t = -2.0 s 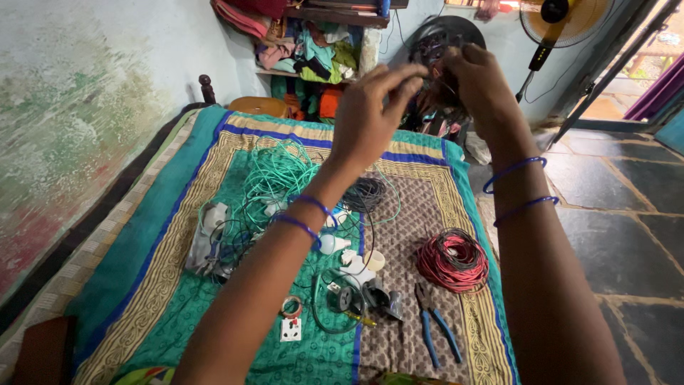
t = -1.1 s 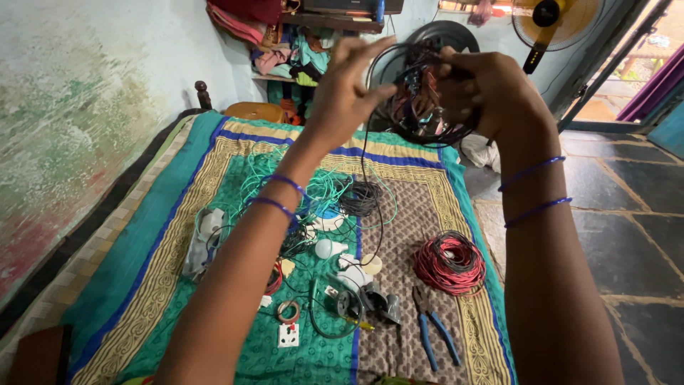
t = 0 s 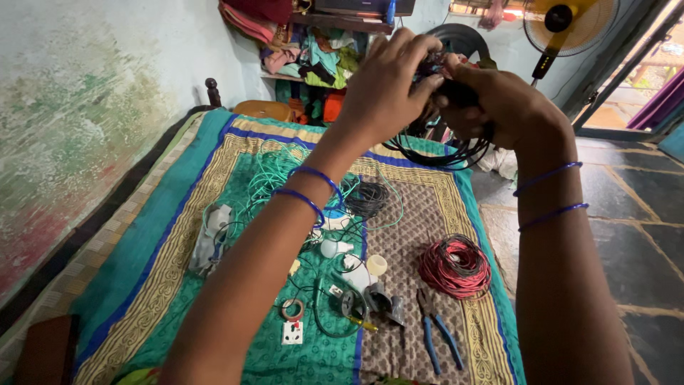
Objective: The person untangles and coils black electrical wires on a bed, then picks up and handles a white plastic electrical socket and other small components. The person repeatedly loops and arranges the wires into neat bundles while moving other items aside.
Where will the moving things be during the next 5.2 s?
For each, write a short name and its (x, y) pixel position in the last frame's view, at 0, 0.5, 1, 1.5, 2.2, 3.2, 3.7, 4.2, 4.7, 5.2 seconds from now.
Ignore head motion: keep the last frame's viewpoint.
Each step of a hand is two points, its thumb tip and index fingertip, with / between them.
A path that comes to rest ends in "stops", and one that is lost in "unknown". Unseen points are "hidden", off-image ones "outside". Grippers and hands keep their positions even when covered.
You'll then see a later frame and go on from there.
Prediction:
black electrical wire: (438, 123) (430, 129) (417, 135) (413, 138) (400, 140) (398, 167) (414, 113) (469, 83) (487, 93) (471, 84)
left hand: (438, 77)/(436, 45) (407, 100)/(399, 98) (406, 94)/(399, 75) (395, 105)/(393, 93) (390, 104)/(388, 117) (401, 115)/(392, 97) (369, 99)/(382, 127) (379, 175)/(385, 183) (368, 137)/(366, 148) (444, 167)/(449, 159)
right hand: (454, 61)/(450, 99) (414, 87)/(428, 115) (409, 100)/(402, 96) (401, 114)/(417, 116) (397, 108)/(418, 84) (382, 126)/(401, 151) (453, 53)/(447, 73) (539, 44)/(526, 50) (535, 39)/(524, 57) (507, 32)/(488, 42)

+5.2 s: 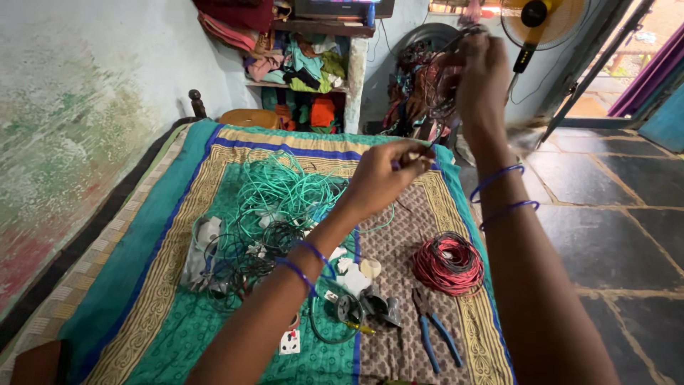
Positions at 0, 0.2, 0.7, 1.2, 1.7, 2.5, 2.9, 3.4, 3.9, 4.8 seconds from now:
black electrical wire: (449, 86) (417, 86) (404, 149) (512, 57) (427, 96) (447, 87) (413, 104) (402, 136) (492, 64) (377, 168)
left hand: (428, 168)/(432, 160) (425, 129)/(427, 121) (352, 74)/(367, 52) (377, 166)/(366, 169) (378, 74)/(378, 75) (398, 164)/(391, 166) (428, 139)/(422, 134) (380, 76)/(373, 78) (385, 174)/(386, 169) (385, 106)/(369, 94)
right hand: (480, 34)/(463, 44) (414, 57)/(415, 74) (410, 83)/(416, 112) (586, 19)/(575, 23) (431, 76)/(426, 88) (476, 53)/(468, 62) (422, 73)/(414, 92) (426, 66)/(429, 98) (547, 19)/(529, 26) (391, 99)/(384, 130)

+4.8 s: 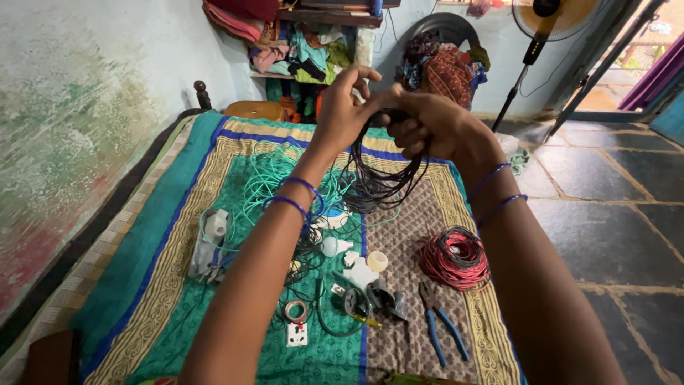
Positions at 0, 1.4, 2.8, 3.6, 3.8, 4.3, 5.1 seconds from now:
black electrical wire: (385, 158) (639, 64) (513, 58) (380, 151) (391, 140) (490, 65) (381, 147)
left hand: (393, 94)/(377, 82) (246, 237)/(242, 233) (405, 181)/(408, 177) (359, 102)/(355, 91) (351, 109)/(357, 106) (376, 182)/(379, 184) (351, 111)/(353, 107)
right hand: (400, 87)/(392, 119) outside (570, 2)/(548, 17) (387, 83)/(384, 119) (400, 72)/(399, 98) (563, 12)/(543, 21) (374, 103)/(381, 123)

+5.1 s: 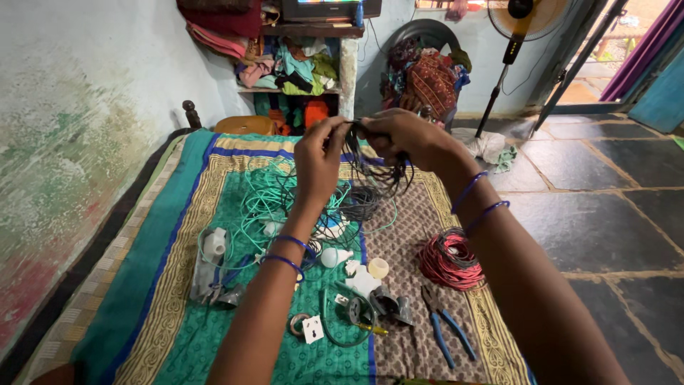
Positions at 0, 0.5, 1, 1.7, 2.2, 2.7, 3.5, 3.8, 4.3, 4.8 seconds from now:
black electrical wire: (376, 158) (399, 138) (482, 106) (506, 102) (356, 106) (409, 115) (384, 235) (362, 218) (330, 246) (306, 235)
left hand: (344, 125)/(345, 120) (357, 169)/(352, 171) (292, 181)/(299, 194) (243, 221)/(245, 222) (348, 237)/(337, 196) (314, 241)/(331, 253) (281, 266)/(302, 257) (278, 261)/(299, 253) (314, 282)/(298, 250) (260, 250)/(269, 247)
right hand: (366, 115)/(374, 135) (418, 83)/(429, 91) (534, 71)/(543, 77) (560, 65)/(571, 76) (369, 50)/(372, 65) (402, 83)/(407, 94) (393, 262)/(392, 252) (373, 264)/(368, 247) (319, 255)/(307, 245) (343, 213)/(328, 199)

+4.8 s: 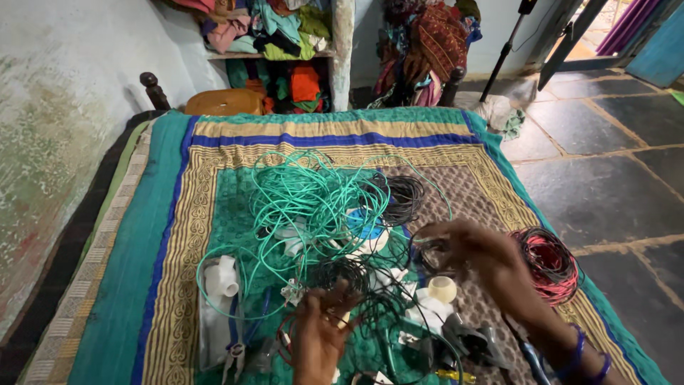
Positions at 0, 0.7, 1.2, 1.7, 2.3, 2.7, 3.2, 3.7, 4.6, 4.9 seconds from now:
black electrical wire: (390, 283) (431, 285) (404, 297) (394, 297) (388, 307) (389, 301) (389, 286) (374, 288) (370, 291) (364, 296)
left hand: (311, 301)/(323, 293) (250, 303)/(238, 293) (400, 342)/(377, 301) (348, 316)/(350, 300) (371, 333)/(362, 304) (362, 333)/(354, 315) (327, 323)/(314, 304) (325, 308)/(330, 300) (323, 311)/(334, 304) (319, 312)/(330, 302)
right hand: (462, 256)/(436, 235) (470, 248)/(462, 259) (439, 288)/(419, 297) (508, 230)/(497, 241) (452, 270)/(438, 251) (431, 274)/(426, 269) (546, 203)/(538, 205) (459, 258)/(457, 241) (390, 308)/(400, 291) (396, 283)/(396, 286)

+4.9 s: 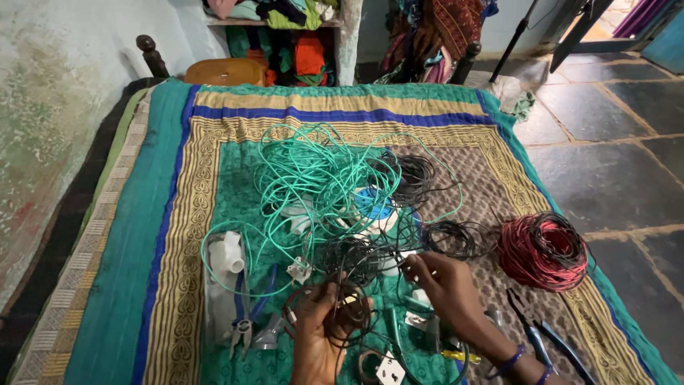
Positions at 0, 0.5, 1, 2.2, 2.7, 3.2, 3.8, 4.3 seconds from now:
black electrical wire: (374, 273) (370, 260) (349, 257) (351, 276) (369, 260) (408, 258) (494, 233) (495, 238)
left hand: (329, 288)/(339, 278) (303, 284)/(312, 270) (252, 283)/(267, 273) (295, 282)/(306, 271) (300, 277)/(309, 269) (352, 272)/(342, 251) (477, 258)/(459, 259) (491, 258)/(478, 256)
right hand: (407, 262)/(406, 265) (440, 257)/(435, 263) (560, 218)/(553, 222) (398, 267)/(388, 266) (470, 215)/(465, 224) (456, 262)/(450, 259) (596, 220)/(582, 230) (531, 260)/(521, 259)

